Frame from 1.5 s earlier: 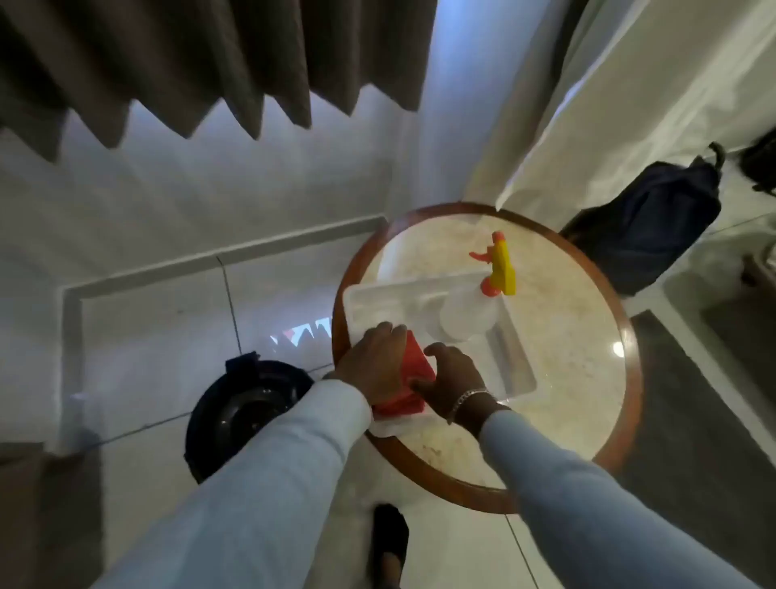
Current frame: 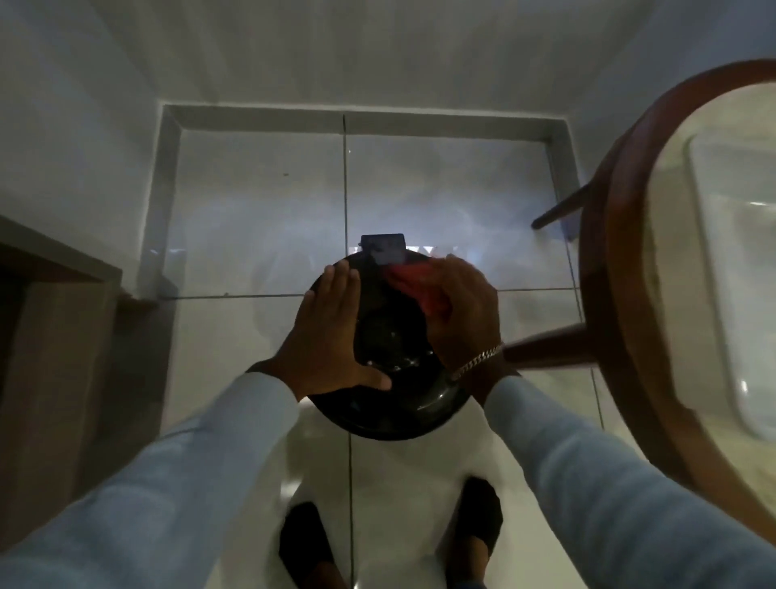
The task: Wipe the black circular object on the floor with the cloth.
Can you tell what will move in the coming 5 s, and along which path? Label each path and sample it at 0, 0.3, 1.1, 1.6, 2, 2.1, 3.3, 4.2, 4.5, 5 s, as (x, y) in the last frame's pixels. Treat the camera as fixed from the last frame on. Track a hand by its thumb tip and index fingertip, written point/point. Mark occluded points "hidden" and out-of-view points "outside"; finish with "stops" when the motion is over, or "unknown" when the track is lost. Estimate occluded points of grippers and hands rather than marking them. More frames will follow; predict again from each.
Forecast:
red cloth: (421, 287) (412, 306) (438, 320) (411, 358) (387, 366) (387, 366) (359, 362) (369, 378) (396, 398) (311, 326)
left hand: (394, 381)/(356, 266) (379, 395)/(362, 274) (386, 389)/(365, 275) (383, 374)/(359, 274) (340, 329)/(346, 266) (390, 354)/(388, 299) (401, 373)/(383, 327) (368, 295)/(382, 259) (364, 317)/(386, 275) (373, 287)/(390, 248)
right hand: (415, 288)/(411, 271) (390, 340)/(391, 290) (402, 335)/(434, 295) (375, 366)/(431, 334) (452, 339)/(460, 307) (448, 310)/(449, 279) (429, 308)/(434, 276) (339, 397)/(372, 349) (395, 448)/(390, 385) (301, 342)/(308, 299)

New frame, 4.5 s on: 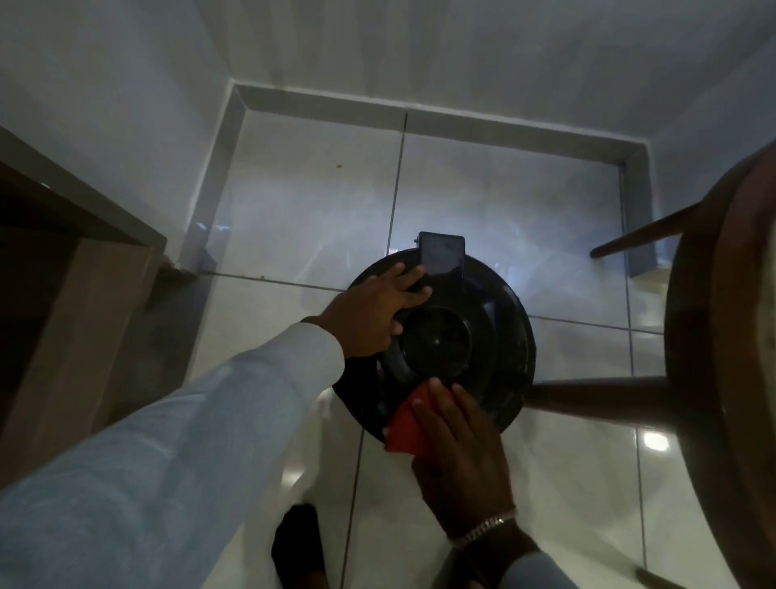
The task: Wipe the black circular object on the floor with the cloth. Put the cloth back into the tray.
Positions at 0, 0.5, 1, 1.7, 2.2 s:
red cloth: (421, 420) (343, 328) (371, 373) outside outside
left hand: (399, 326)/(429, 284) (414, 295)/(438, 256) (406, 293)/(446, 252) outside outside
right hand: (411, 475)/(416, 405) (330, 342)/(344, 298) (365, 441)/(344, 406) (655, 558)/(742, 414) outside

